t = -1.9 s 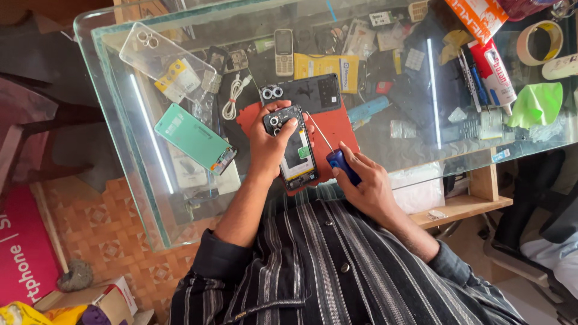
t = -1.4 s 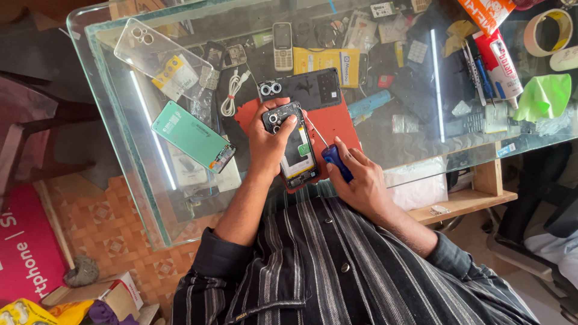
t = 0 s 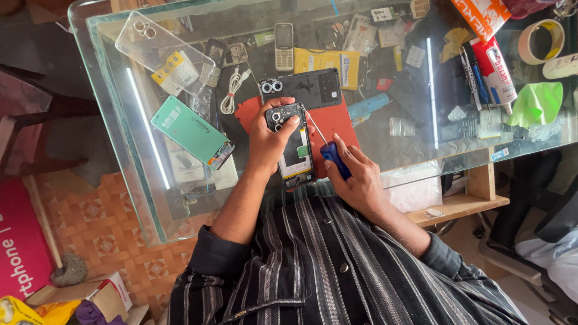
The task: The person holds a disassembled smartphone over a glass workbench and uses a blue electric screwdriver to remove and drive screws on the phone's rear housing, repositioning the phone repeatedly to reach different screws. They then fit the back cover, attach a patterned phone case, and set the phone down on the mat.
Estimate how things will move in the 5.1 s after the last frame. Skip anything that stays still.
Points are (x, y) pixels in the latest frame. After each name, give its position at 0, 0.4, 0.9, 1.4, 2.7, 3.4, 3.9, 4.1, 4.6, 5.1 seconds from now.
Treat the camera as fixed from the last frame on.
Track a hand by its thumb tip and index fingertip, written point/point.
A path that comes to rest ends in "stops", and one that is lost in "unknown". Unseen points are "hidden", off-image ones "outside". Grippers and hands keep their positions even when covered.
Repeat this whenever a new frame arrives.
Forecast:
opened smartphone with exposed battery: (291, 145) (291, 148) (289, 149) (291, 153) (270, 122) (267, 124) (268, 123) (267, 121) (262, 120) (260, 106)
blue electric screwdriver: (333, 156) (332, 155) (341, 144) (342, 134) (350, 174) (346, 177) (344, 176) (345, 175) (349, 174) (356, 150)
left hand: (296, 119)/(293, 102) (298, 121)/(296, 104) (299, 118)/(297, 106) (306, 122)/(307, 113) (202, 108)/(237, 72) (196, 126)/(223, 89) (197, 124)/(224, 87) (196, 125)/(221, 87) (191, 127)/(215, 88) (208, 99)/(211, 65)
right hand: (330, 164)/(336, 134) (330, 163)/(333, 133) (339, 154)/(340, 123) (342, 145)/(337, 116) (356, 186)/(349, 158) (350, 188)/(345, 160) (348, 187)/(344, 159) (348, 186)/(345, 159) (352, 185)/(350, 156) (353, 160)/(363, 127)

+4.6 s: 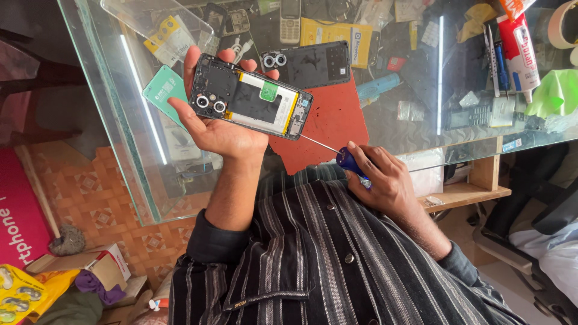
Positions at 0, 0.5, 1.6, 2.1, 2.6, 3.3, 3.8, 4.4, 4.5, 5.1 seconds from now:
opened smartphone with exposed battery: (252, 97) (288, 13) (437, 22) outside (449, 2) (381, 96) (386, 105) (363, 139) stops
black phone back cover: (306, 66) (306, 66) (306, 66) (306, 66) (306, 66) (306, 66) (306, 66) (306, 66) (313, 51) (350, 94)
blue electric screwdriver: (349, 161) (358, 135) (394, 98) (379, 118) (377, 118) (401, 117) (391, 121) (384, 126) (378, 127) (371, 124)
left hand: (168, 101)/(196, 55) (188, 67)/(191, 26) (294, 109)/(270, 75) (296, 109)/(274, 78) (300, 113)/(281, 85) (307, 123)/(298, 99) (305, 110)/(281, 85) (299, 73)/(271, 19) (298, 72)/(275, 29) (327, 77)/(335, 49)
right hand: (351, 173)/(350, 141) (354, 146)/(367, 109) (392, 103)/(390, 76) (369, 132)/(389, 95) (367, 133)/(386, 97) (390, 127)/(406, 95) (383, 130)/(394, 100) (376, 134)/(386, 105) (370, 136)/(380, 105) (365, 138)/(384, 92)

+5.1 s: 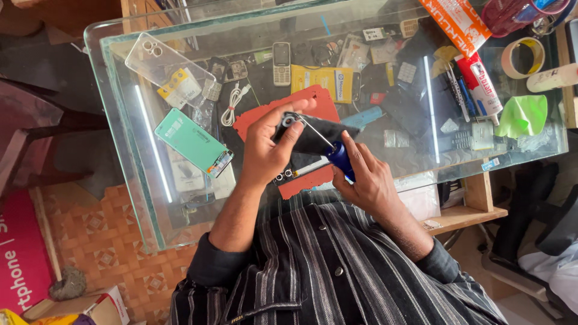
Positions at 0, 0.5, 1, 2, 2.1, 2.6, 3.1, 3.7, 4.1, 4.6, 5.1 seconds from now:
black phone back cover: (316, 135) (310, 155) (315, 139) (333, 134) (333, 132) (330, 126) (326, 119) (329, 121) (328, 121) (335, 111) (340, 109)
blue electric screwdriver: (340, 156) (351, 151) (354, 159) (339, 168) (339, 167) (344, 161) (340, 162) (342, 161) (342, 159) (345, 152) (346, 151)
left hand: (299, 123)/(304, 103) (310, 128)/(314, 126) (294, 123)/(302, 115) (307, 137)/(308, 119) (306, 136)/(307, 119) (302, 138)/(304, 121) (306, 141)/(301, 130) (302, 139)/(295, 135) (301, 141)/(293, 137) (301, 134)/(294, 129) (313, 132)/(314, 104)
right hand: (338, 168)/(346, 131) (351, 160)/(355, 127) (351, 166)/(361, 134) (335, 175)/(351, 141) (335, 174)/(352, 141) (337, 169)/(359, 135) (336, 170)/(356, 135) (338, 166)/(357, 133) (338, 166)/(358, 131) (341, 161)/(361, 124) (340, 163)/(349, 123)

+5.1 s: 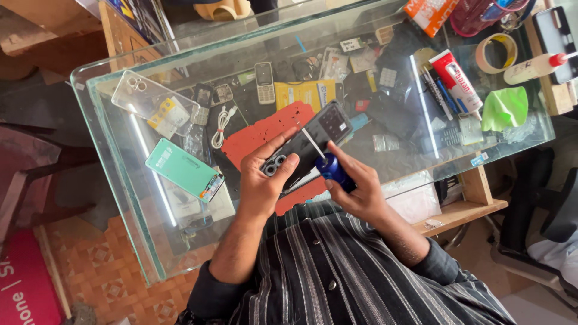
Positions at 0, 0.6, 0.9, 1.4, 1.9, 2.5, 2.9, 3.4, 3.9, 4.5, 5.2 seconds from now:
black phone back cover: (306, 146) (300, 149) (301, 153) (300, 154) (301, 155) (303, 146) (297, 149) (280, 170) (244, 195) (285, 193) (335, 177)
blue electric screwdriver: (332, 170) (325, 175) (329, 174) (330, 174) (332, 173) (322, 176) (328, 169) (305, 194) (266, 219) (315, 210) (370, 191)
left hand: (296, 156)/(293, 130) (285, 152)/(283, 139) (288, 155)/(286, 136) (286, 157)/(283, 140) (286, 159)/(283, 142) (284, 148)/(283, 132) (282, 150)/(283, 138) (258, 173)/(261, 160) (228, 201)/(237, 184) (276, 195)/(283, 200) (326, 175)/(338, 180)
right hand: (328, 181)/(332, 143) (328, 186)/(328, 150) (328, 185)/(332, 149) (329, 182)/(333, 147) (330, 182)/(336, 146) (321, 188)/(329, 149) (322, 181)/(335, 143) (301, 205)/(308, 174) (260, 232)/(268, 200) (315, 222)/(314, 188) (366, 202)/(371, 171)

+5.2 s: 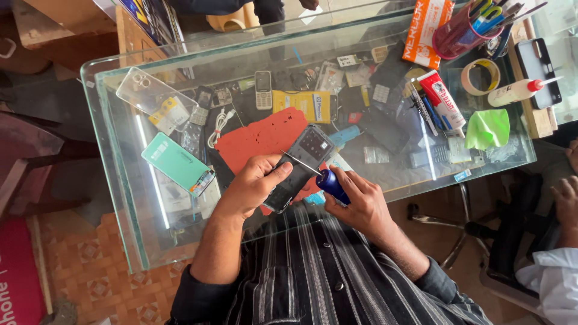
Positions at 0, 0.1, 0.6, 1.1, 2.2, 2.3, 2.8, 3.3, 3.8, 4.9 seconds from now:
black phone back cover: (298, 169) (295, 167) (293, 169) (289, 174) (293, 177) (294, 178) (295, 181) (285, 166) (249, 144) (254, 150)
blue electric screwdriver: (331, 184) (326, 184) (321, 187) (326, 183) (327, 186) (326, 186) (336, 178) (347, 182) (332, 211) (330, 217)
left hand: (289, 166)/(301, 172) (286, 165)/(298, 166) (284, 170)/(295, 147) (280, 176)/(291, 146) (286, 176)/(298, 159) (287, 177)/(298, 158) (288, 182)/(298, 160) (273, 165)/(280, 150) (252, 159)/(246, 143) (258, 165)/(249, 146)
right hand: (327, 196)/(332, 165) (323, 195)/(328, 164) (318, 197)/(324, 167) (320, 191)/(327, 163) (323, 196)/(328, 167) (322, 196)/(327, 168) (332, 185)/(341, 159) (342, 191)/(347, 165) (331, 221)/(332, 194) (329, 225)/(331, 198)

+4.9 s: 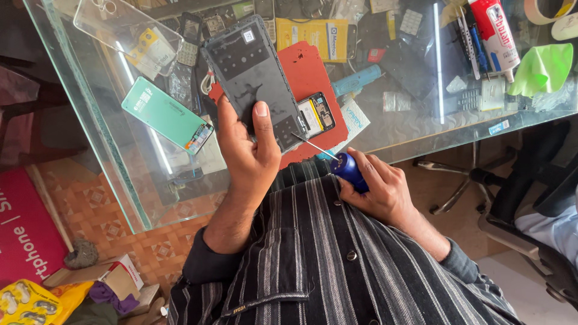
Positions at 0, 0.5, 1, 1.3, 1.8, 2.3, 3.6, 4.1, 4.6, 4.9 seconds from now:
black phone back cover: (256, 87) (260, 87) (265, 94) (266, 96) (270, 95) (268, 95) (283, 107) (288, 114) (286, 119) (292, 124)
blue electric screwdriver: (348, 170) (347, 169) (346, 170) (346, 172) (345, 171) (346, 171) (349, 161) stops
left hand: (262, 107)/(248, 82) (264, 106)/(254, 81) (268, 106)/(263, 90) (268, 106)/(264, 86) (272, 106)/(268, 86) (270, 104)/(266, 83) (282, 114)/(281, 90) (285, 124)/(285, 99) (284, 124)/(285, 98) (286, 129)/(288, 105)

